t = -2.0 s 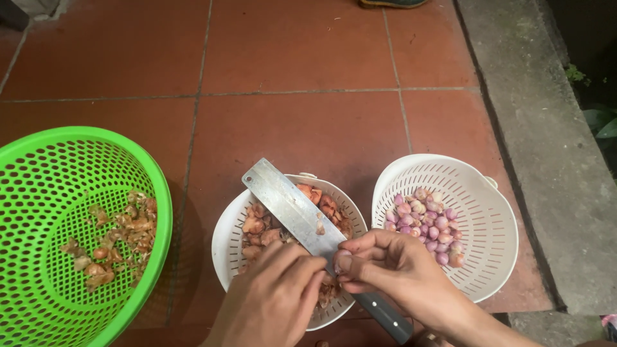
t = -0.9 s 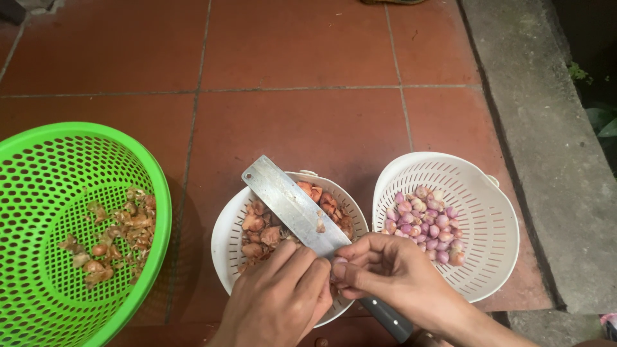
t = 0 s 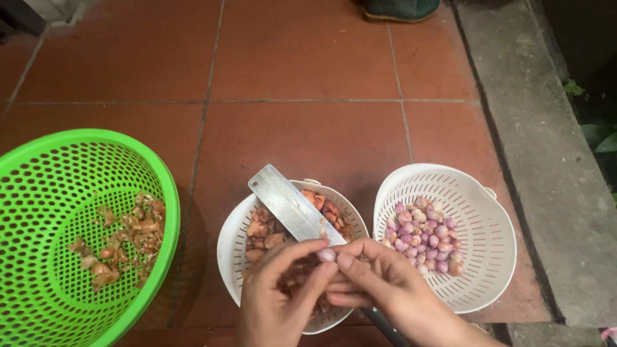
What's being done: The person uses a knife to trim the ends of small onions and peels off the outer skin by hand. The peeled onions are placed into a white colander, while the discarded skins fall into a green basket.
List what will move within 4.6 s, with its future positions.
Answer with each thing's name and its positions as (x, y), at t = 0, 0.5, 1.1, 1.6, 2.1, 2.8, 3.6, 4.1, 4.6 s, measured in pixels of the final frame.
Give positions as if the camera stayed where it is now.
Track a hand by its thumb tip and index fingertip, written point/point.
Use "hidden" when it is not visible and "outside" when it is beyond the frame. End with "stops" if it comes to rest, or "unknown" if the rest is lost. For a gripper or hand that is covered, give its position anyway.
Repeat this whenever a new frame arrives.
cleaver knife with black handle: (314, 229) (314, 254) (303, 257) (319, 281) (339, 270) (345, 304) (370, 291) (352, 289) (342, 294)
small purple shallot: (326, 254) (290, 235) (267, 237) (298, 254) (299, 247) (315, 247) (313, 254) (288, 239) (304, 247)
left hand: (328, 261)/(329, 245) (291, 241)/(297, 218) (266, 249)/(278, 219) (291, 265)/(302, 233) (296, 257)/(304, 232) (311, 263)/(323, 234) (303, 264)/(318, 234) (278, 245)/(288, 222) (297, 253)/(305, 236)
right hand: (342, 264)/(330, 262) (299, 274)/(326, 212) (298, 258)/(319, 218) (335, 306)/(308, 250) (319, 284)/(346, 231) (341, 335)/(325, 254) (373, 307)/(324, 253) (352, 309)/(336, 243) (340, 324)/(318, 252)

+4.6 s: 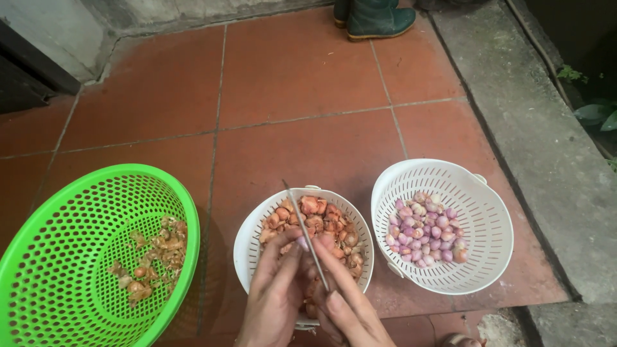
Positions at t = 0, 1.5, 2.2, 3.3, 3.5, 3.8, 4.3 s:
cleaver knife with black handle: (316, 260) (316, 265) (335, 266) (332, 263) (334, 263) (335, 263) (339, 264)
small purple shallot: (303, 243) (301, 246) (306, 245) (308, 251) (308, 251) (311, 253) (276, 234)
left hand: (296, 248)/(303, 234) (299, 252)/(311, 225) (302, 256)/(309, 235) (307, 260)/(315, 239) (309, 261)/(314, 238) (311, 265)/(315, 241) (268, 236)/(286, 221)
right hand: (331, 299)/(312, 243) (332, 303)/(309, 247) (359, 282)/(315, 273) (348, 291)/(321, 249) (351, 289)/(320, 243) (351, 286)/(317, 245) (354, 273)/(331, 276)

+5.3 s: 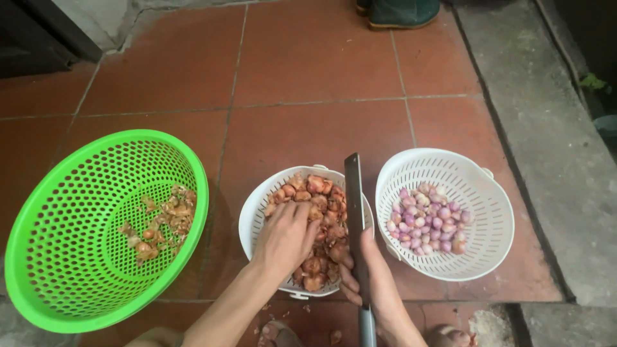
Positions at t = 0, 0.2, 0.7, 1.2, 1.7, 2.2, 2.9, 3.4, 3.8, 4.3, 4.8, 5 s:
cleaver knife with black handle: (359, 246) (354, 229) (352, 224) (356, 225) (329, 227) (329, 228) (348, 228) (345, 226) (333, 225) (325, 228) (347, 223) (338, 222)
small shallot with brownish skin: (314, 211) (330, 227) (325, 235) (331, 246) (315, 207) (321, 212) (330, 223) (316, 216) (304, 209) (311, 209) (318, 209) (317, 210)
left hand: (314, 222)/(309, 208) (326, 238)/(322, 225) (326, 239)/(327, 241) (308, 220)/(313, 223) (303, 208)/(312, 199) (312, 216)/(319, 208) (325, 237)/(326, 215) (305, 217)/(314, 209) (294, 208)/(308, 198) (303, 207)/(315, 200) (307, 211)/(320, 200) (307, 211)/(318, 199)
right hand: (360, 231)/(348, 265) (348, 237)/(349, 257) (338, 238)/(331, 256) (339, 239)/(333, 252) (339, 247)/(334, 206) (340, 250)/(335, 209) (361, 242)/(327, 212) (362, 240)/(330, 232) (347, 244)/(331, 203) (330, 250)/(326, 209) (366, 239)/(336, 259) (360, 244)/(326, 202)

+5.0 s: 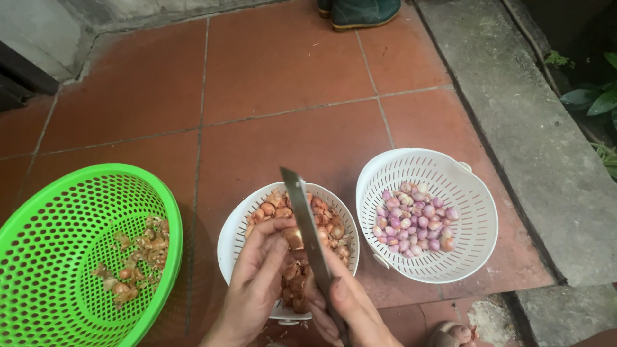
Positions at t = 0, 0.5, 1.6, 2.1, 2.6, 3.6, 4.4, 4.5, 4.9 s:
cleaver knife with black handle: (315, 254) (313, 254) (316, 251) (297, 243) (317, 244) (300, 251) (323, 248) stops
small shallot with brownish skin: (294, 238) (286, 234) (289, 234) (281, 231) (270, 231) hidden (300, 235) (296, 236) (288, 234)
left hand: (283, 242)/(295, 225) (278, 242)/(285, 216) (291, 246)/(288, 218) (275, 241)/(274, 225) (261, 230)/(263, 212) (290, 241)/(290, 224) (290, 238)/(301, 223) (293, 242)/(304, 223) (292, 247)/(289, 221)
right hand: (339, 281)/(301, 230) (330, 286)/(303, 232) (331, 270)/(303, 231) (309, 276)/(295, 243) (327, 249)/(313, 258) (304, 280)/(305, 229) (347, 262)/(309, 251) (340, 264)/(301, 256) (340, 260)/(307, 232)

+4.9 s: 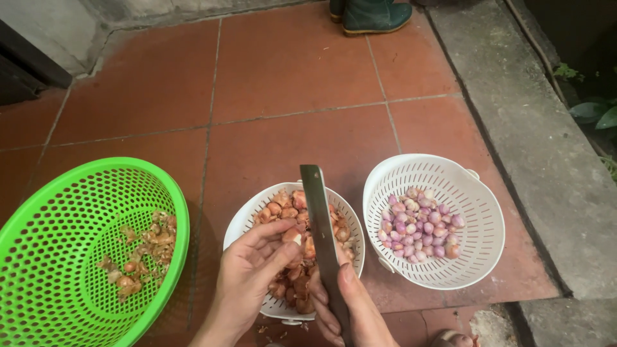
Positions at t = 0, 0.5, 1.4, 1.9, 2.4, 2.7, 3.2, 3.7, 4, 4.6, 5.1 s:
cleaver knife with black handle: (326, 254) (317, 253) (308, 260) (333, 255) (329, 252) (318, 253) (311, 256) (333, 255) (350, 251) (316, 256) (311, 258)
small shallot with brownish skin: (293, 237) (296, 242) (295, 239) (293, 240) (287, 237) (297, 239) (293, 231) (299, 236) (277, 226) (290, 236) (294, 238)
left hand: (297, 250)/(295, 224) (292, 245)/(292, 233) (296, 246)/(297, 231) (289, 244)/(303, 226) (275, 236)/(297, 225) (282, 238)/(296, 231) (296, 243)/(303, 223) (298, 245)/(307, 222) (274, 234)/(283, 215) (288, 243)/(298, 224) (291, 246)/(295, 226)
right hand: (344, 265)/(312, 235) (339, 280)/(304, 235) (326, 294)/(305, 241) (356, 270)/(309, 244) (343, 273)/(318, 225) (330, 282)/(313, 237) (324, 281)/(310, 236) (353, 263)/(312, 252) (369, 252)/(342, 294) (331, 279)/(300, 237) (324, 285)/(306, 238)

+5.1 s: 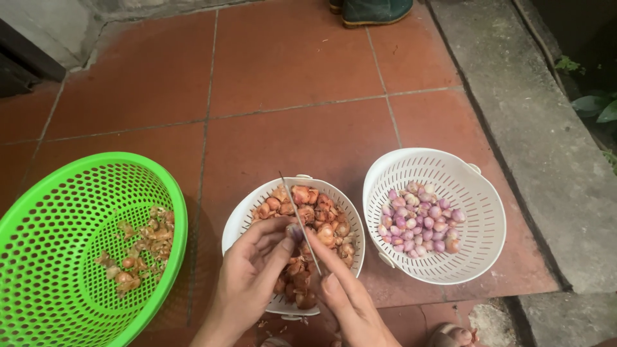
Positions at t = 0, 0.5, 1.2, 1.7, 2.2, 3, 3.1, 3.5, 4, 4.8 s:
cleaver knife with black handle: (312, 254) (320, 252) (328, 252) (322, 252) (310, 254) (316, 253) (311, 253) (316, 253) (314, 253) (328, 247)
right hand: (325, 280)/(307, 234) (338, 265)/(302, 243) (346, 267)/(310, 258) (343, 265)/(314, 277) (327, 284)/(305, 233) (333, 277)/(305, 228) (327, 279)/(304, 232) (336, 270)/(298, 239) (332, 278)/(306, 234) (343, 262)/(311, 231)

